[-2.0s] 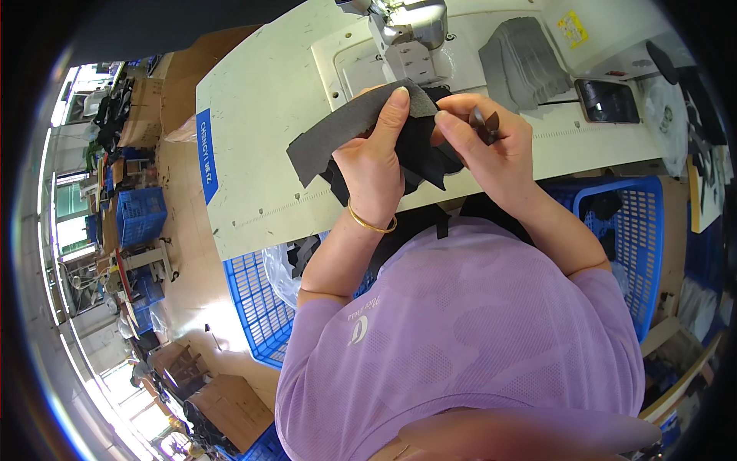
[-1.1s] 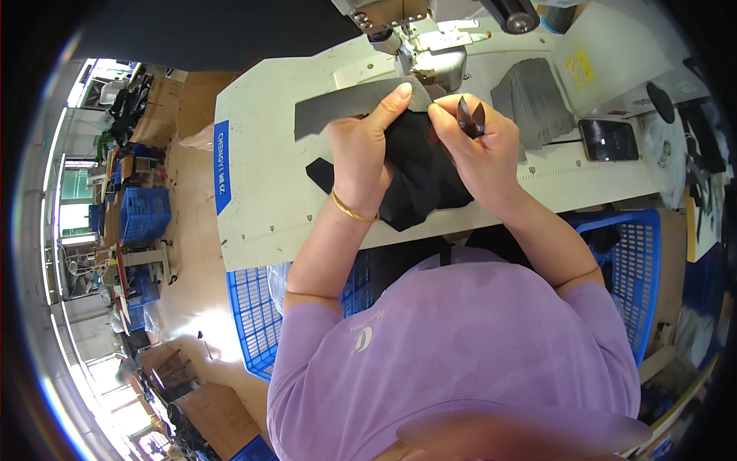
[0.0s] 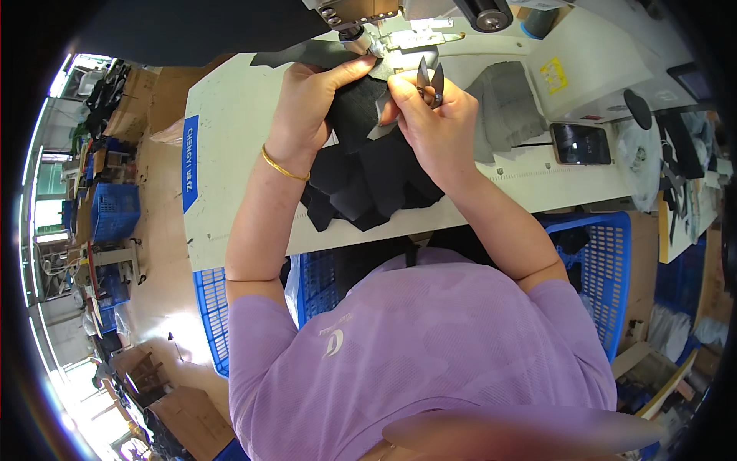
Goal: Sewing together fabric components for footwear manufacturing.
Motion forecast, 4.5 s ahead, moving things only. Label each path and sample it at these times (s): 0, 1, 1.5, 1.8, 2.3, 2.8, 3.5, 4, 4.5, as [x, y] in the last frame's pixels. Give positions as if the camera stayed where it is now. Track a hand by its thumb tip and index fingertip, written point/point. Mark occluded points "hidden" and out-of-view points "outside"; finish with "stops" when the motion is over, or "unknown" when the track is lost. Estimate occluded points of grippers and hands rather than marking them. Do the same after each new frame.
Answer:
black thread snips: [430, 84] [428, 94] [427, 105] [420, 124] [364, 127] [409, 152] [467, 161] [432, 207] [486, 177]
grey and black fabric pair: [349, 76] [345, 81] [347, 83] [344, 85] [288, 130] [252, 168] [244, 164] stops
black fabric piece: hidden hidden hidden hidden hidden [384, 173] [411, 167] [400, 177] [384, 165]
left hand: [366, 58]/[367, 53] [358, 50]/[362, 40] [353, 46]/[359, 39] [352, 48]/[357, 40] [328, 119]/[317, 111] [255, 155]/[250, 150] [367, 173]/[371, 153] [397, 150]/[412, 161] [380, 159]/[391, 140]
right hand: [396, 83]/[391, 102] [392, 93]/[381, 99] [402, 107]/[390, 119] [406, 126]/[397, 146] [366, 140]/[379, 116] [400, 161]/[408, 140] [463, 142]/[452, 132] [424, 190]/[418, 176] [457, 119]/[451, 109]

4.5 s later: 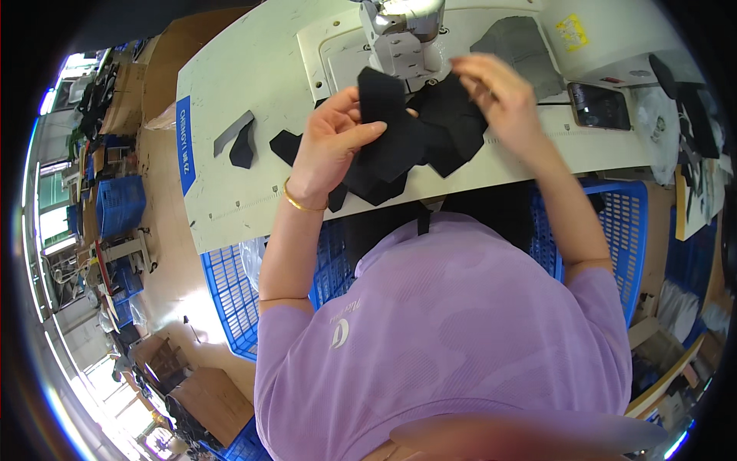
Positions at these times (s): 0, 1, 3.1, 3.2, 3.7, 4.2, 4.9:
black thread snips: [505, 135] [658, 60] [469, 100] [469, 99] [449, 38] [442, 25] [436, 28]
black fabric piece: [388, 124] [400, 123] [402, 140] [399, 136] [365, 82] [355, 68] [348, 65]
grey fabric strip: [516, 60] [545, 83] [334, 102] [333, 98] [306, 29] [300, 8] [295, 5]
left hand: [383, 118]/[394, 97] [399, 87]/[397, 79] [384, 77]/[388, 74] [386, 73]/[391, 74] [364, 19]/[369, 26] [364, 8]/[364, 4] [362, 11]/[362, 4]
right hand: [467, 73]/[459, 63] [584, 46]/[588, 40] [431, 97]/[427, 107] [429, 96]/[427, 105] [404, 42]/[403, 58] [400, 32]/[394, 50] [396, 35]/[392, 56]

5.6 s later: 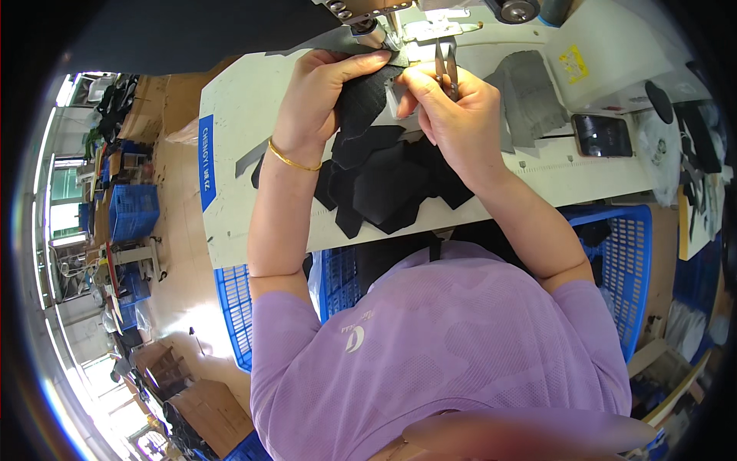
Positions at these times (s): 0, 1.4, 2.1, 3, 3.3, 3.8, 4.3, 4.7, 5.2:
black thread snips: [447, 69] [441, 98] [381, 135] [400, 155] [386, 131] [438, 236] [495, 87] [579, 75] [481, 121]
black fabric piece: [362, 101] [363, 86] [354, 170] [265, 193] stops
grey fabric strip: [322, 43] hidden [306, 141] [262, 163] stops
black fabric piece: hidden [368, 145] hidden [373, 149] [355, 120] [382, 232] [400, 167] [419, 162] [443, 168]
grey fabric strip: hidden hidden hidden hidden hidden [516, 99] [529, 85] [538, 84] [387, 159]
left hand: [377, 54]/[383, 51] [357, 43]/[369, 42] [352, 137]/[349, 133] [387, 172]/[351, 130] [391, 167]/[325, 126] [412, 201]/[420, 186] [405, 138]/[409, 137] [419, 130]/[421, 130] [432, 132]/[429, 115]
right hand: [412, 76]/[403, 90] [423, 103]/[403, 117] [384, 148]/[402, 138] [406, 154]/[398, 129] [395, 134]/[389, 118] [435, 210]/[417, 202] [509, 89]/[499, 77] [575, 77]/[571, 63] [456, 121]/[460, 118]

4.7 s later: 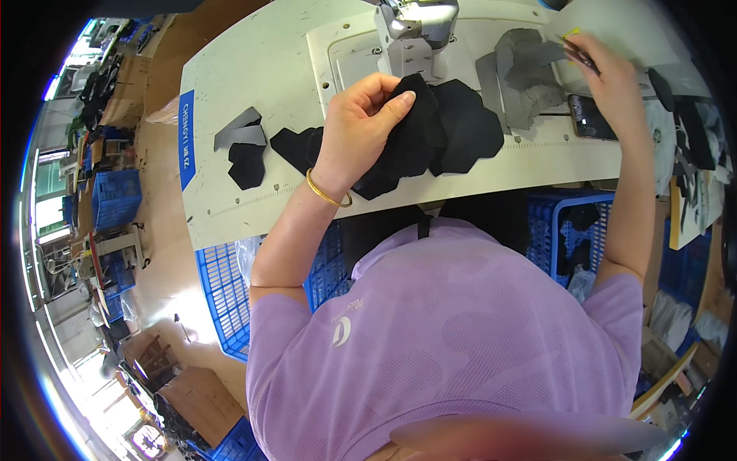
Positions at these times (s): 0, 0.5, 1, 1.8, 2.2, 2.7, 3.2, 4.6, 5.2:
black thread snips: [579, 55] [481, 88] [463, 88] [475, 105] [454, 59] [450, 31] [447, 30] [429, 41] [432, 86]
black fabric piece: [412, 129] [439, 135] [427, 142] [420, 144] [394, 107] [374, 78] [367, 74] [347, 44] [352, 47]
grey fabric strip: [537, 60] [380, 121] [360, 111] [356, 103] [330, 50] [319, 12] [319, 8] outside hidden
left hand: [412, 97]/[414, 97] [427, 99]/[424, 81] [417, 87]/[416, 83] [410, 85]/[419, 92] [393, 45]/[390, 46] [387, 17]/[385, 16] [383, 18]/[383, 15] [360, 3]/outside outside
right hand: [575, 57]/[572, 42] [455, 86]/[459, 85] [438, 91]/[446, 94] [442, 105]/[439, 109] [421, 64]/[417, 76] [416, 36]/[408, 51] [414, 35]/[407, 63] [401, 53]/[389, 66] [444, 51]/[400, 75]

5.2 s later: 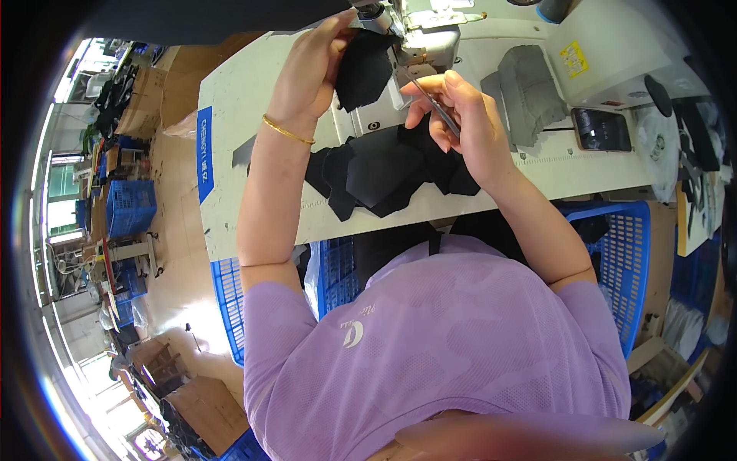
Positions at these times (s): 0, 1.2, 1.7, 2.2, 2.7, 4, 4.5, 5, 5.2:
black thread snips: [438, 108] [352, 129] [458, 127] [496, 133] [518, 149] [584, 50] [470, 115] [470, 124] [470, 124]
black fabric piece: [364, 71] [334, 177] [280, 163] stops
grey fabric strip: hidden [276, 146] [260, 148] stops
black fabric piece: hidden hidden [384, 164] [417, 152] [431, 148] [411, 162] [437, 173] [422, 176] [423, 176]
grey fabric strip: hidden hidden hidden hidden [530, 87] [519, 69] [403, 160] [368, 146] [362, 137]
left hand: [349, 25]/[361, 24] [319, 140]/[317, 139] [236, 154]/[214, 158] [420, 149]/[420, 117] [423, 157]/[457, 139] [408, 130]/[412, 129] [431, 138]/[433, 116] [407, 116]/[411, 118] [408, 116]/[414, 117]
right hand: [448, 75]/[409, 98] [355, 140]/[372, 132] [441, 128]/[458, 131] [488, 136]/[501, 115] [512, 155]/[521, 143] [547, 63]/[547, 53] [431, 125]/[440, 125] [442, 131]/[442, 134] [439, 132]/[445, 136]

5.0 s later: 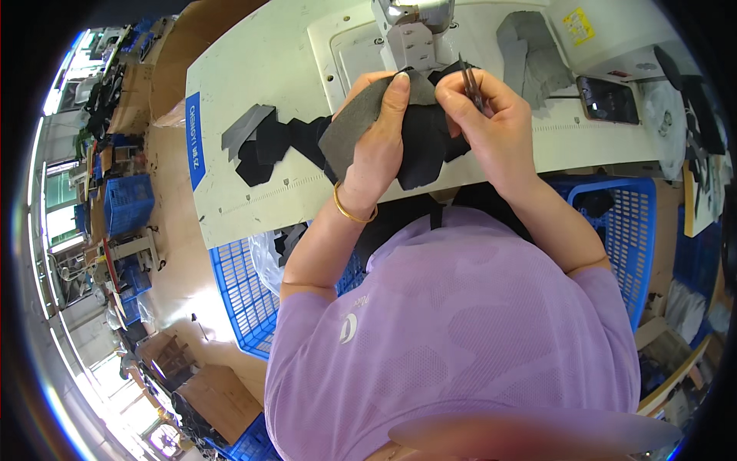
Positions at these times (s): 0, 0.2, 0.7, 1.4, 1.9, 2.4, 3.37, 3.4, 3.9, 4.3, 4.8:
black thread snips: [472, 86] [473, 87] [467, 97] [482, 98] [472, 106] [463, 91] [443, 18] [441, 18] [439, 15] [436, 19] [434, 22]
black fabric piece: [421, 143] [422, 143] [422, 149] [419, 146] [428, 148] [408, 133] [360, 54] [360, 54] [354, 54] [351, 41] [347, 31]
grey fabric strip: [362, 113] [354, 104] [357, 109] [350, 104] [354, 106] [344, 86] [314, 0] outside outside outside outside
left hand: [402, 79]/[408, 82] [403, 78]/[410, 80] [404, 84]/[411, 86] [403, 82]/[403, 80] [405, 84]/[406, 84] [393, 63]/[395, 63] [379, 2]/outside [378, 2]/outside [374, 6]/[377, 2] outside outside
right hand: [442, 94]/[442, 98] [439, 95]/[446, 100] [437, 99]/[435, 106] [454, 92]/[444, 103] [443, 102]/[446, 104] [432, 85]/[435, 90] [414, 25]/[411, 51] [413, 25]/[411, 52] [412, 22]/[408, 47] [410, 25]/[401, 48] [412, 30]/[400, 43]

